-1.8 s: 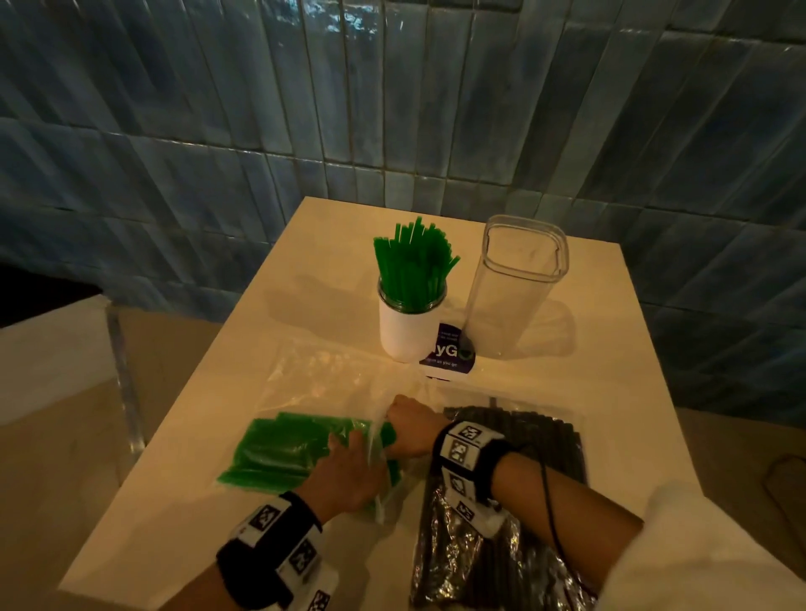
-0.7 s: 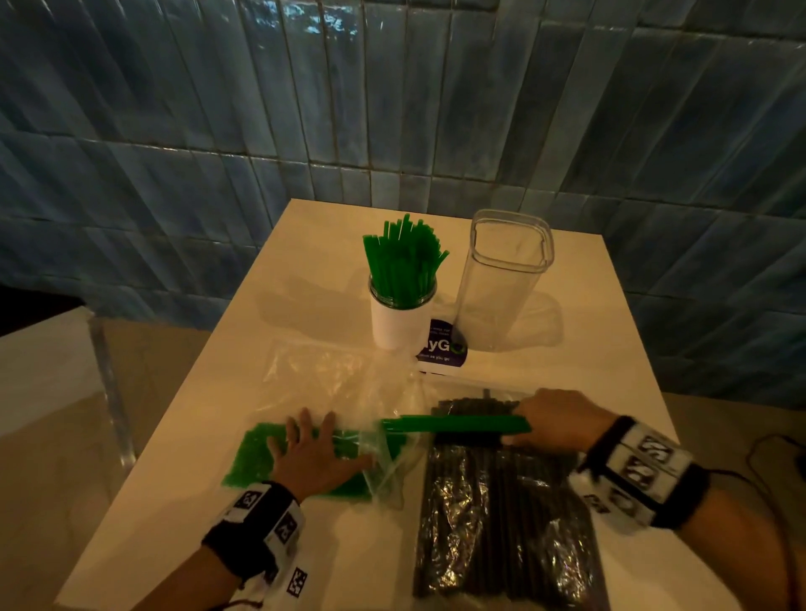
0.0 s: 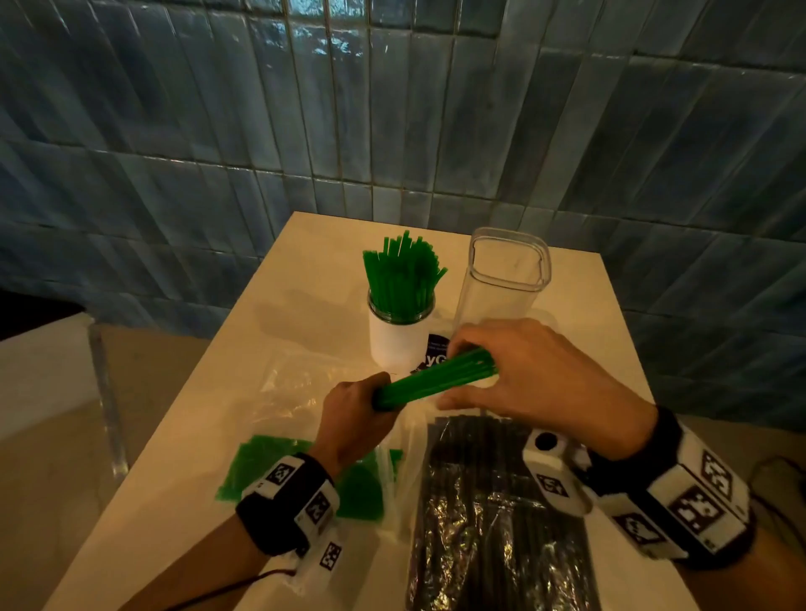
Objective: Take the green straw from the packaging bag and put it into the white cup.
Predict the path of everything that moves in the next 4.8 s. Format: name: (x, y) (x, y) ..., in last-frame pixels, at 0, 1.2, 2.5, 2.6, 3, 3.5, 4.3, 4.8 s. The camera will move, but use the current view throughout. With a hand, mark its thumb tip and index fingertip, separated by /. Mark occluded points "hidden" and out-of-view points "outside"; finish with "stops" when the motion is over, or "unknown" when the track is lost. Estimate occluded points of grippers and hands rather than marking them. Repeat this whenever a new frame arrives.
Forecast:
bunch of green straws: (436, 379) (453, 236) (388, 255) hidden hidden hidden hidden hidden
left hand: (408, 392)/(400, 401) (419, 342)/(352, 300) (423, 318)/(381, 280) (421, 319)/(378, 276) (426, 319)/(382, 281) (422, 321)/(381, 278) (348, 512)/(330, 454) (349, 508)/(327, 453)
right hand: (429, 400)/(442, 362) (441, 194)/(427, 223) (370, 227)/(366, 192) (362, 258)/(366, 226) (387, 238)/(383, 230) (371, 260)/(378, 238) (369, 471)/(378, 450) (378, 458)/(389, 437)

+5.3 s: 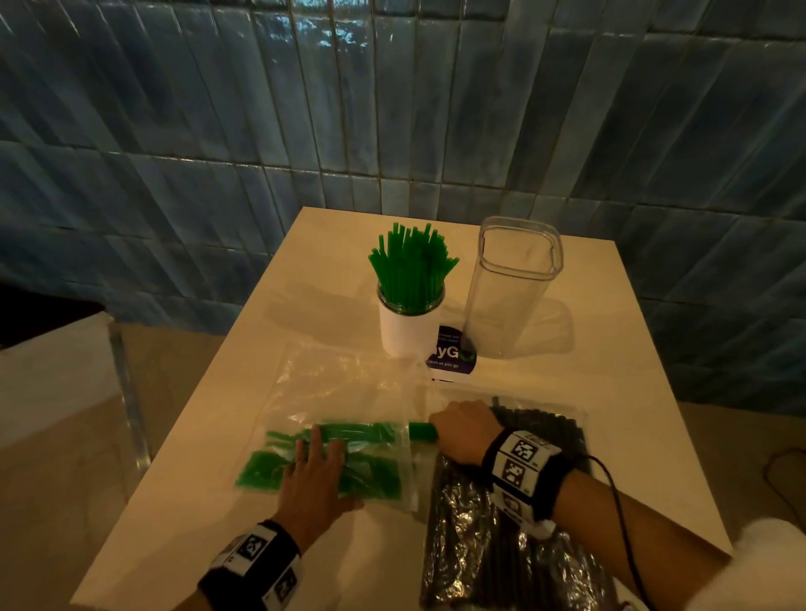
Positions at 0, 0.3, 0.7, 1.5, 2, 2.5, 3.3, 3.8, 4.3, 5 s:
bunch of green straws: (375, 432) (383, 435) (359, 430) (440, 385) (415, 360) (453, 342) (433, 366) (400, 420) (444, 260) (433, 225)
left hand: (364, 500)/(343, 440) (366, 500)/(344, 440) (364, 500)/(345, 439) (430, 382)/(411, 356) (410, 370)/(404, 370) (418, 368)/(400, 345) (394, 396)/(357, 367) (403, 414)/(406, 407) (423, 358)/(386, 319) (439, 306)/(382, 262)
right hand: (432, 429)/(440, 429) (432, 438)/(445, 433) (397, 438)/(408, 430) (455, 415)/(465, 368) (430, 297)/(417, 309) (524, 262)/(487, 268) (514, 275)/(496, 273) (397, 400)/(390, 402) (482, 167)/(452, 222) (441, 107)/(431, 170)

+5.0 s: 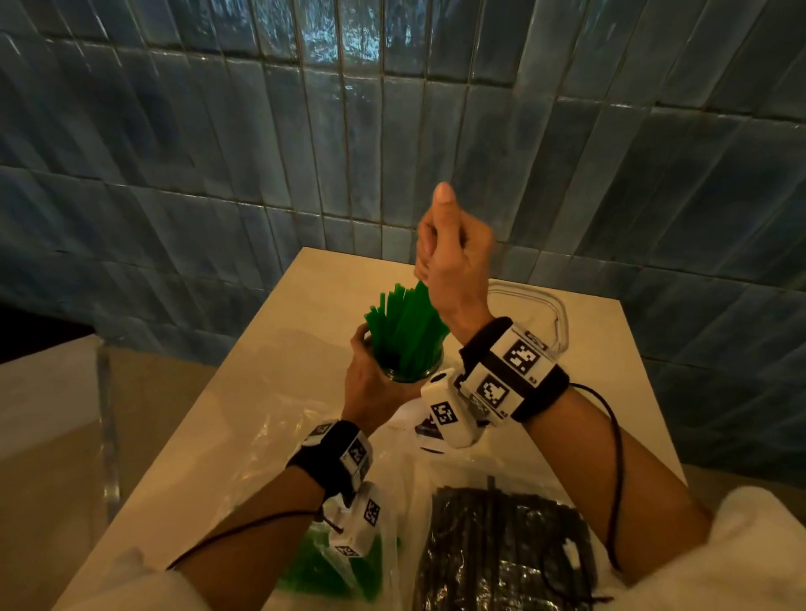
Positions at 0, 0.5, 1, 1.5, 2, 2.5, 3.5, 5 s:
bunch of green straws: (315, 561) (315, 561) (315, 561) (315, 561) (268, 593) (300, 585) (511, 468) (492, 473)
clear plastic zip bag: (317, 491) (317, 491) (317, 491) (316, 507) (316, 507) (318, 509) (320, 518) (346, 484)
left hand: (433, 376)/(375, 322) (431, 384)/(376, 327) (398, 531)/(353, 505) (358, 518)/(357, 542) (353, 506)/(354, 523) (340, 596)/(317, 487) outside/(316, 492) (445, 465)/(429, 443)
right hand: (440, 191)/(427, 252) (384, 318)/(379, 297) (404, 515)/(392, 508) (372, 563)/(371, 524) (360, 567)/(370, 524) (357, 588)/(367, 534) (587, 457)/(567, 421) (463, 394)/(496, 353)

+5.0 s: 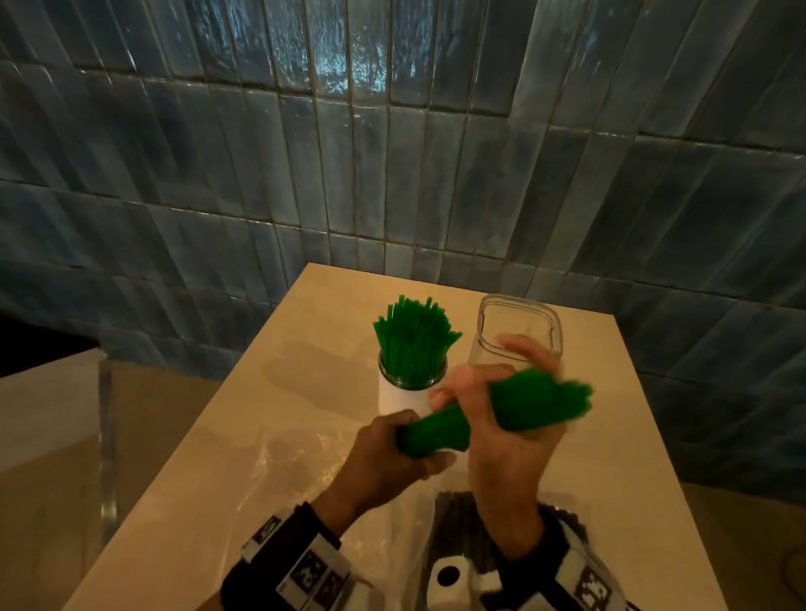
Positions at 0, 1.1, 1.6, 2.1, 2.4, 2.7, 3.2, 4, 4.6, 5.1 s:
bunch of green straws: (491, 413) (429, 336) (448, 296) (455, 281) (435, 291) (426, 285) (421, 316) hidden hidden hidden
clear plastic zip bag: (325, 517) (325, 517) (325, 517) (325, 517) (325, 517) (325, 517) (325, 517) (325, 517) (325, 517) (302, 527)
left hand: (449, 461)/(432, 442) (435, 364)/(398, 287) (428, 354)/(404, 310) (413, 370)/(412, 329) (427, 374)/(416, 329) (422, 370)/(407, 324) (432, 383)/(411, 328) (428, 380)/(395, 325) (389, 390)/(363, 340) outside/(273, 494)
right hand: (467, 378)/(494, 345) (395, 320)/(393, 319) (413, 287)/(412, 296) (439, 262)/(434, 273) (406, 280)/(407, 289) (404, 281)/(460, 231) (406, 315)/(440, 271) (385, 326)/(396, 284) (428, 366)/(438, 343) (396, 483)/(412, 421)

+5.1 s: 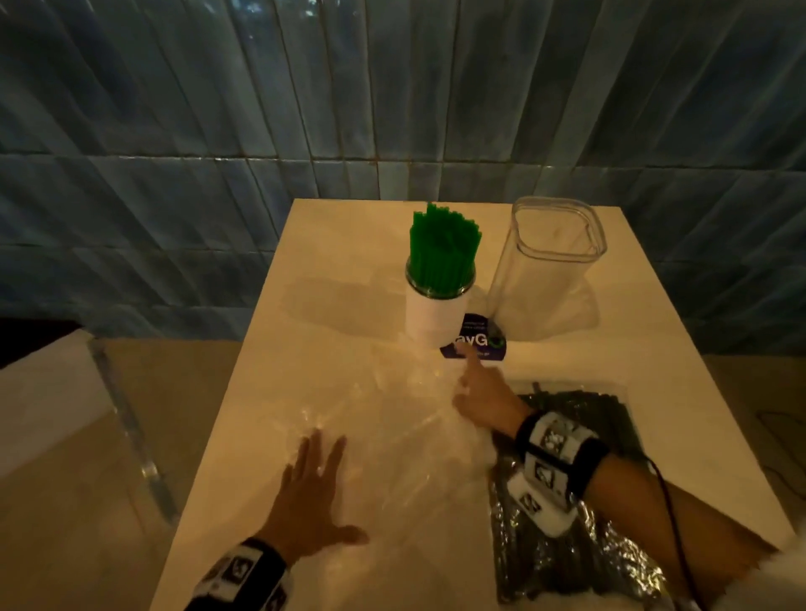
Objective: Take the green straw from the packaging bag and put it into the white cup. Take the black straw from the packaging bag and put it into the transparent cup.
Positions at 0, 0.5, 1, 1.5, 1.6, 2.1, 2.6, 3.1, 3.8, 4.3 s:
clear plastic zip bag: (384, 454) (394, 509) (400, 494) (420, 487) (417, 493) (511, 518) stops
plastic bag of black straws: (573, 494) (573, 494) (573, 494) (571, 494) (577, 497) (599, 511) (627, 519) (591, 506) (621, 518) (644, 507)
left hand: (378, 537)/(333, 431) (389, 521)/(344, 435) (398, 532)/(330, 440) (491, 537)/(454, 452) (489, 544)/(443, 448) (522, 401)/(517, 395) (527, 389)/(536, 398) (466, 393)/(465, 389) (631, 383)/(634, 373) (506, 421)/(483, 418)
right hand: (453, 399)/(455, 341) (425, 426)/(411, 400) (381, 369)/(388, 368) (512, 382)/(509, 381) (521, 381)/(516, 382) (519, 392)/(513, 390) (538, 397)/(521, 386) (633, 378)/(630, 370) (637, 393)/(638, 343) (777, 400)/(692, 371)

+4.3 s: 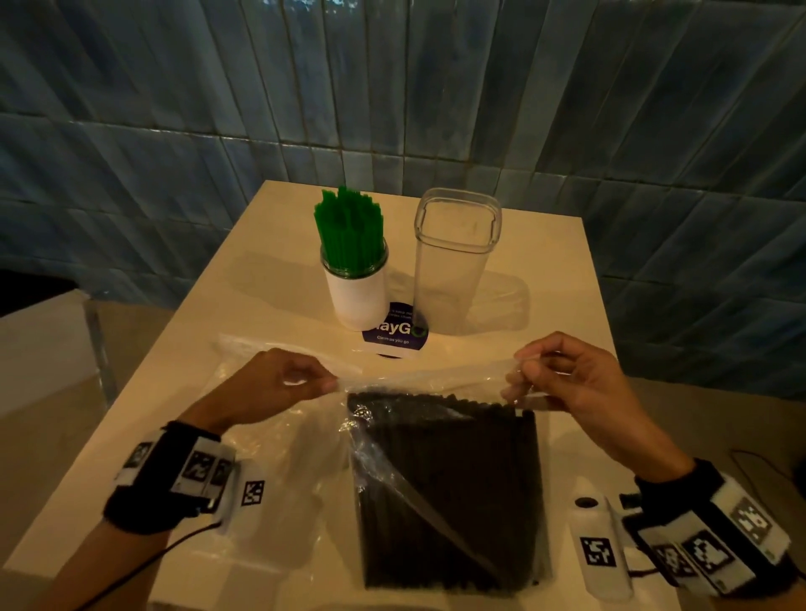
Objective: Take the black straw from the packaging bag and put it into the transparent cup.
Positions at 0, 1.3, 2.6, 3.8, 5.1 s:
plastic bag of black straws: (447, 479) (383, 405) (380, 431) (391, 431) (389, 420)
bunch of black straws: hidden hidden hidden (575, 395) (480, 337)
left hand: (345, 386)/(341, 386) (370, 351)/(378, 363) (417, 449)/(386, 377) (423, 451)/(395, 383) (468, 372)/(457, 360)
right hand: (539, 376)/(517, 356) (396, 352)/(387, 347) (448, 414)/(457, 406) (630, 408)/(648, 414) (512, 251)/(481, 290)

